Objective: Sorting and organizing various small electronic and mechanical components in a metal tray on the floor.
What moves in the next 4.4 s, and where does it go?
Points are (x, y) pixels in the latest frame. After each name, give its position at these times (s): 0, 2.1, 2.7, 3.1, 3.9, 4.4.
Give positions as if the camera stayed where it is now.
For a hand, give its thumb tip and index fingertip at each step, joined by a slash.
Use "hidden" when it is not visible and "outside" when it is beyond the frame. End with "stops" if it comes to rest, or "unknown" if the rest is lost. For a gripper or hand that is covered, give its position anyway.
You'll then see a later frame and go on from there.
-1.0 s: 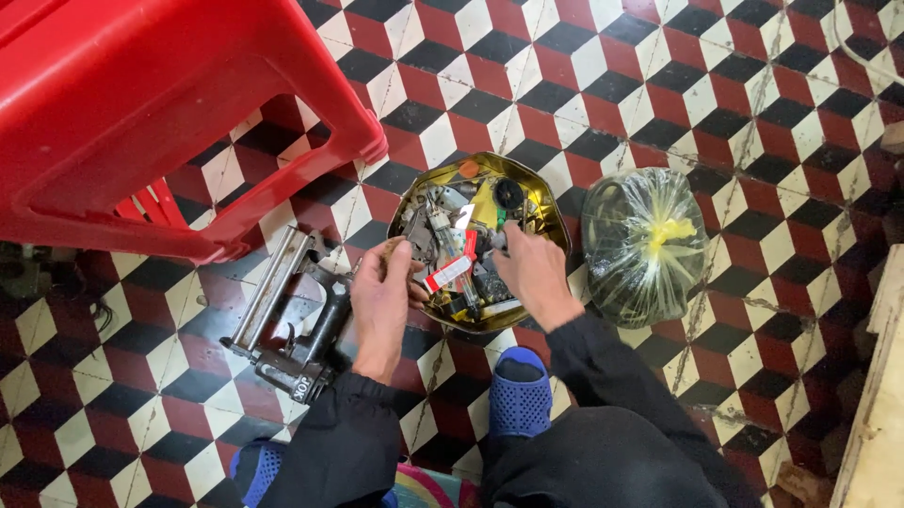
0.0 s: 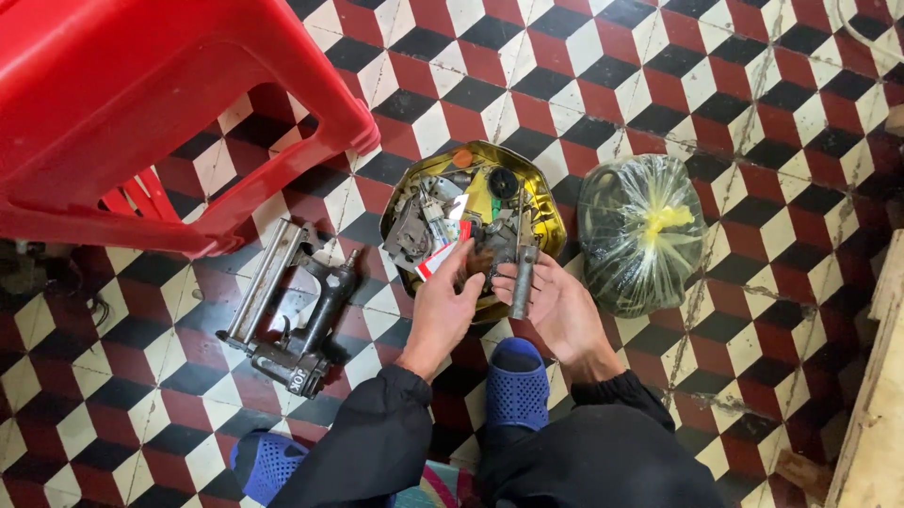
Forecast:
left hand: (479, 278)/(472, 242) outside outside outside outside outside
right hand: (539, 269)/(530, 252) (378, 64)/(355, 12) (251, 242)/(208, 165) (276, 300)/(245, 238) (363, 349)/(338, 317) (365, 340)/(338, 307)

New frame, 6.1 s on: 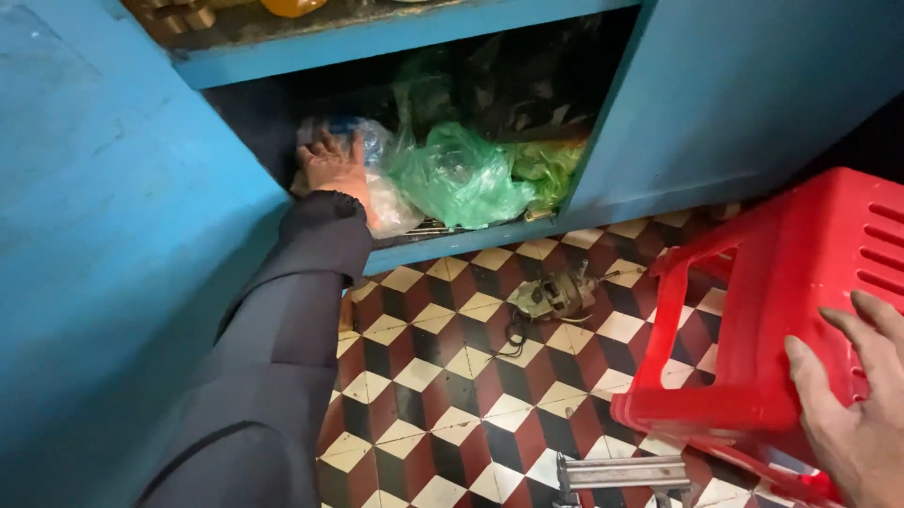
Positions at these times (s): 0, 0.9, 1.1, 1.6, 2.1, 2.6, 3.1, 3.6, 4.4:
white translucent bag with blue print: (364, 179) (468, 359) (467, 392) (496, 371) (584, 355) (599, 329) (607, 335) stops
mint green plastic bag of parts: (459, 176) (459, 176) (459, 176) (459, 176) (459, 176) (459, 176) (459, 176) (456, 160) (429, 194)
left hand: (364, 224)/(352, 129) (371, 274)/(370, 246) (394, 317)/(403, 286) (511, 384)/(514, 358) (641, 355)/(646, 323) (676, 328)/(682, 298) (442, 217)/(349, 194) (450, 191)/(432, 154) (383, 242)/(391, 227)
right hand: (797, 357)/(834, 320) (768, 343)/(807, 323) (768, 342)/(807, 324) (774, 342)/(811, 324) (813, 340)/(854, 325) (795, 330)/(828, 310) (756, 315)/(796, 284) (748, 310)/(782, 289) (762, 319)/(792, 297)

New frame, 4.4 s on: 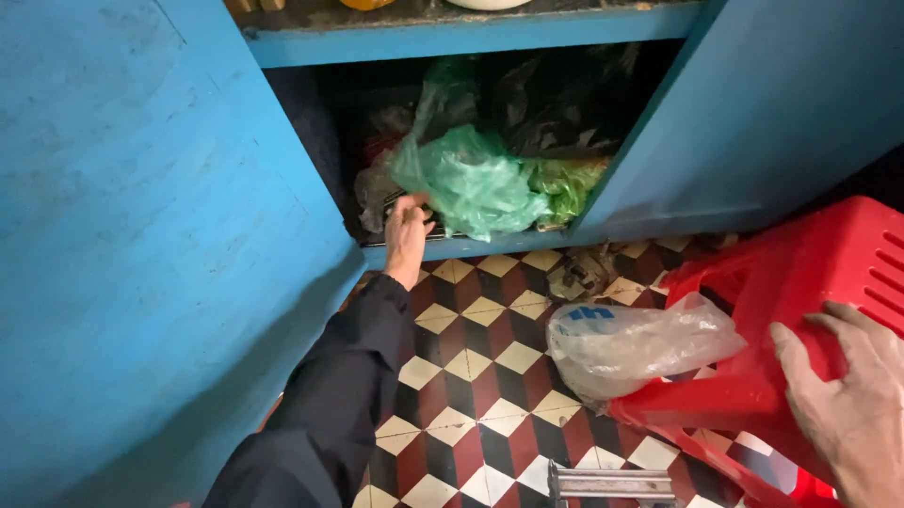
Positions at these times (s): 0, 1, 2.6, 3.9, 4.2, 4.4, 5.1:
black plastic bag of parts: (554, 110) (554, 110) (500, 254) outside outside outside (228, 498)
left hand: (418, 211)/(427, 199) (577, 143)/(522, 78) (480, 169)/(469, 195) outside/(357, 495) outside/(352, 497) outside/(344, 501) (327, 476)/(317, 469)
right hand: (781, 340)/(814, 323) (781, 350)/(817, 332) (767, 308)/(787, 309) unknown

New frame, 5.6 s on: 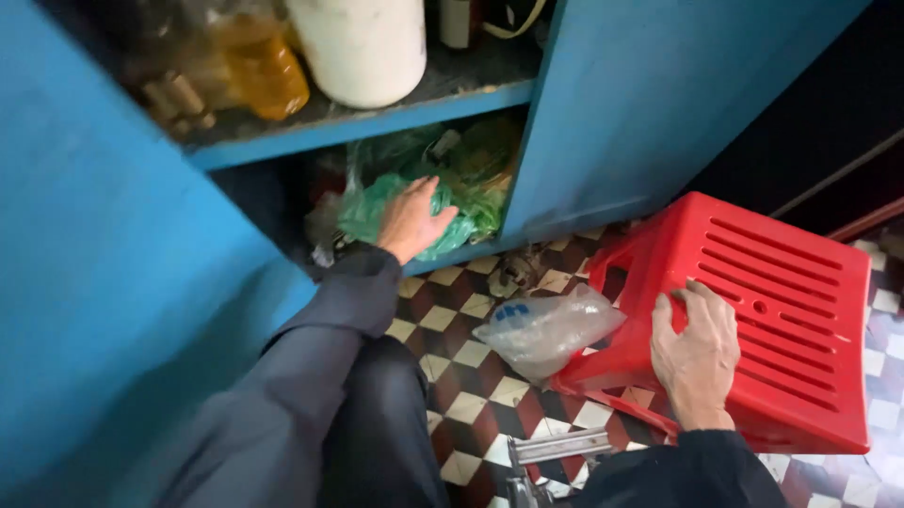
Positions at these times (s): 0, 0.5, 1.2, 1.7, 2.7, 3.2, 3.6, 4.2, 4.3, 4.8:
lime green bag with orange round label: (483, 181) (483, 181) (497, 196) (504, 190) (466, 178) (451, 268) (448, 387) (447, 407) stops
left hand: (450, 213)/(432, 180) (457, 244)/(445, 213) (480, 194)/(483, 192) (482, 166)/(495, 173) (435, 166)/(449, 164) (431, 258)/(440, 232) (439, 393)/(445, 383) (433, 221)/(377, 170) (430, 218)/(384, 176) (407, 162)/(394, 151)

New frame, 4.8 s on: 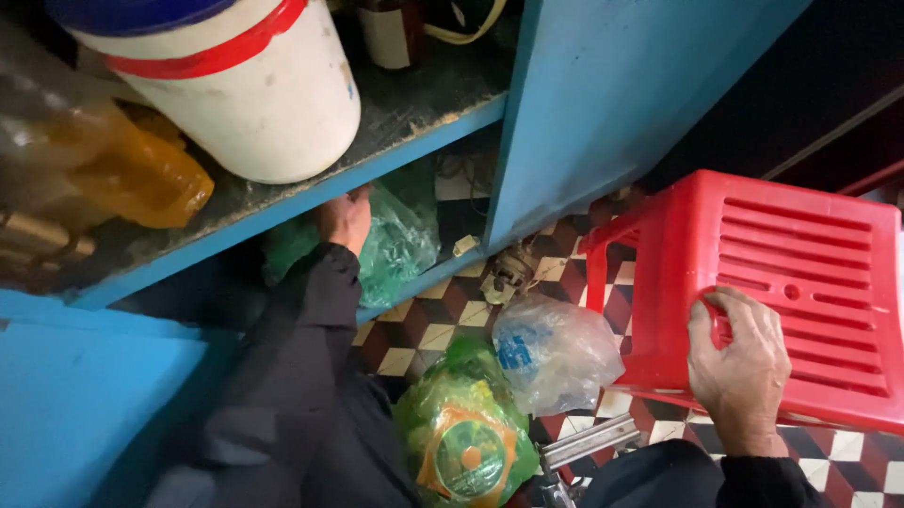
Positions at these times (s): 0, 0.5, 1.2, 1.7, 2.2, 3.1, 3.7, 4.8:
mint green plastic bag of parts: (381, 240) (401, 264) (317, 372) (215, 466) (253, 422) (298, 361) (418, 283) (424, 276)
left hand: (368, 183)/(350, 171) (392, 188)/(368, 165) (315, 227)/(322, 241) (300, 231)/(293, 226) (301, 251)/(300, 246) (315, 296)/(308, 280) (414, 278)/(414, 250) (417, 370)/(407, 337)
right hand: (700, 315)/(709, 300) (687, 317)/(695, 302) (659, 338)/(673, 323) (461, 352)/(466, 326) (450, 362)/(470, 364) (442, 348)/(441, 363) (486, 285)/(517, 294) (432, 254)/(433, 258)

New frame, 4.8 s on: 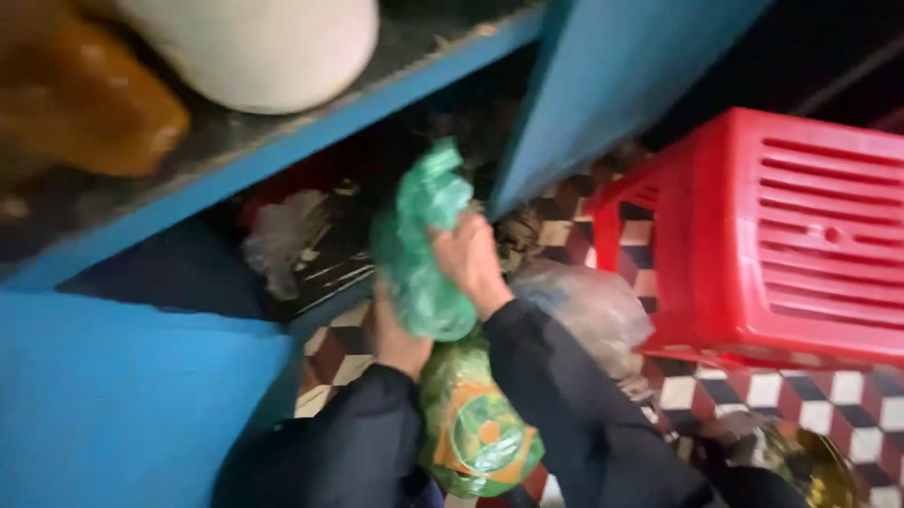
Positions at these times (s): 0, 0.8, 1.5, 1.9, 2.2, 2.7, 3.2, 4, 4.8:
mint green plastic bag of parts: (428, 247) (588, 334) (538, 246) (533, 247) (524, 256) (512, 259) (519, 263) stops
small crumpled clear bag: (282, 240) (282, 240) (282, 240) (282, 240) (247, 248) (260, 281) (268, 265) stops
small black and yellow component: (345, 189) (345, 189) (345, 189) (345, 189) (345, 189) (356, 243) (348, 247) hidden hidden
flat red box: (294, 186) (294, 186) (294, 186) (294, 186) (294, 186) (294, 186) (294, 186) (294, 186) (339, 180)
left hand: (420, 345)/(408, 313) (534, 338)/(553, 342) (326, 209)/(314, 191) (341, 209)/(308, 188) (339, 208)/(308, 189) (365, 254)/(344, 242) (362, 251)/(344, 227) (312, 245)/(279, 214) (333, 179)/(328, 168)
right hand: (434, 224)/(435, 228) (590, 331)/(594, 321) (556, 236)/(573, 240) (546, 239)/(567, 248) (536, 248)/(563, 262) (532, 267)/(553, 262) (684, 399)/(688, 360) unknown

